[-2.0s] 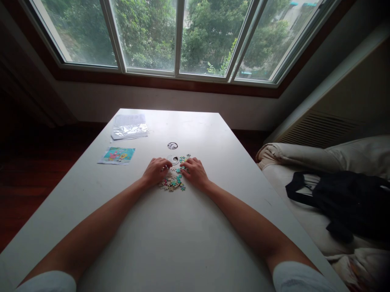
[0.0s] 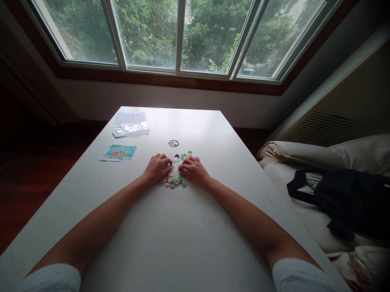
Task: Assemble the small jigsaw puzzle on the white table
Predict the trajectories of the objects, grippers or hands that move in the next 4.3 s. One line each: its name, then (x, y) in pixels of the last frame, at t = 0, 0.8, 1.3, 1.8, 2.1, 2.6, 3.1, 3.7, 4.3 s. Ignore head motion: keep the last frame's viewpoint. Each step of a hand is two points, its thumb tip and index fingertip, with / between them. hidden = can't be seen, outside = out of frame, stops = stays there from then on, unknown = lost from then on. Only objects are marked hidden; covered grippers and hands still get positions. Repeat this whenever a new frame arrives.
left hand: (172, 168)/(172, 166) (171, 169)/(171, 169) (170, 172)/(171, 171) (170, 171)/(170, 170) (169, 169)/(172, 167) (165, 174)/(170, 173) (169, 177)/(171, 176) (171, 178)/(172, 177) (171, 175)/(172, 175)
right hand: (180, 171)/(179, 171) (184, 169)/(182, 170) (182, 172)/(180, 171) (182, 170)/(181, 171) (184, 171)/(182, 172) (182, 177)/(179, 176) (181, 178)/(178, 175) (179, 181)/(179, 179) (182, 175)/(183, 176)

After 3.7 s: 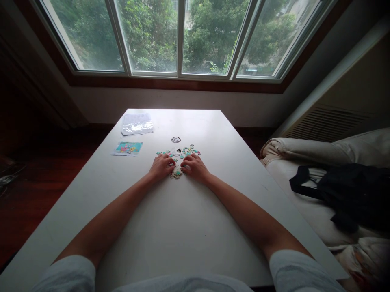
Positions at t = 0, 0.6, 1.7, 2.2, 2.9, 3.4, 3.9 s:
left hand: (174, 166)/(175, 165) (174, 163)/(175, 164) (170, 167)/(173, 167) (172, 166)/(174, 165) (171, 165)/(171, 164) (168, 162)/(169, 162) (164, 163)/(167, 164)
right hand: (181, 168)/(181, 167) (184, 163)/(185, 164) (184, 164)/(182, 164) (181, 173)/(178, 170) (187, 159)/(186, 160) (200, 154)/(198, 155) (191, 158)/(189, 160)

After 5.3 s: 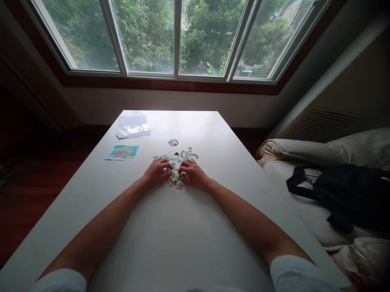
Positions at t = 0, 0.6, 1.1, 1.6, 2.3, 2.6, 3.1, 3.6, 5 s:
left hand: (170, 172)/(172, 171) (172, 171)/(174, 171) (172, 172)/(173, 172) (173, 173)/(174, 173) (168, 175)/(168, 174) (165, 170)/(166, 170) (161, 177)/(163, 176) (165, 178)/(168, 174) (159, 173)/(159, 173)
right hand: (181, 176)/(180, 175) (181, 174)/(180, 172) (178, 179)/(179, 177) (180, 176)/(181, 175) (181, 177)/(184, 176) (181, 178)/(183, 175) (178, 176)/(178, 177) (184, 165)/(181, 164) (171, 183)/(170, 181)

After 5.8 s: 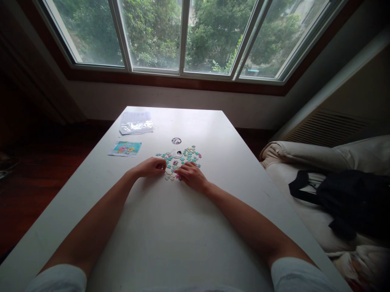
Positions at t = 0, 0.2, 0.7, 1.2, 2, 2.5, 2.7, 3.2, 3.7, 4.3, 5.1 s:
left hand: (164, 171)/(163, 172) (162, 174)/(162, 174) (170, 174)/(170, 173) (169, 170)/(170, 171) (173, 166)/(175, 165) (173, 166)/(174, 164) (172, 166)/(173, 165) (164, 158)/(164, 160) (158, 156)/(158, 157) (156, 156)/(157, 155) (160, 157)/(163, 155)
right hand: (178, 174)/(174, 174) (186, 165)/(182, 165) (204, 158)/(201, 157) (187, 167)/(186, 168) (176, 182)/(177, 183) (175, 181)/(175, 182) (175, 182)/(173, 181) (179, 170)/(175, 168) (178, 159)/(174, 158) (169, 159)/(168, 158) (171, 158)/(170, 159)

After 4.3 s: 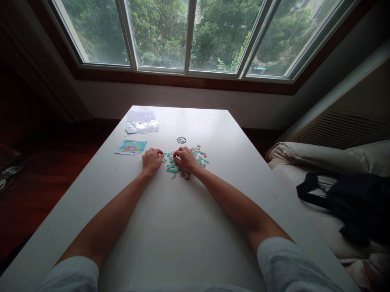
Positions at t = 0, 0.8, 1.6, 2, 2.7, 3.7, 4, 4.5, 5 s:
left hand: (162, 155)/(163, 155) (165, 156)/(169, 155) (174, 162)/(173, 155) (181, 168)/(178, 154) (179, 162)/(177, 150) (182, 165)/(181, 152) (185, 169)/(183, 153) (182, 163)/(180, 151) (188, 173)/(183, 155)
right hand: (174, 158)/(174, 157) (176, 157)/(176, 158) (186, 151)/(184, 148) (188, 159)/(187, 150) (191, 155)/(190, 149) (185, 168)/(188, 155) (189, 162)/(189, 154) (189, 170)/(189, 154) (189, 168)/(189, 154)

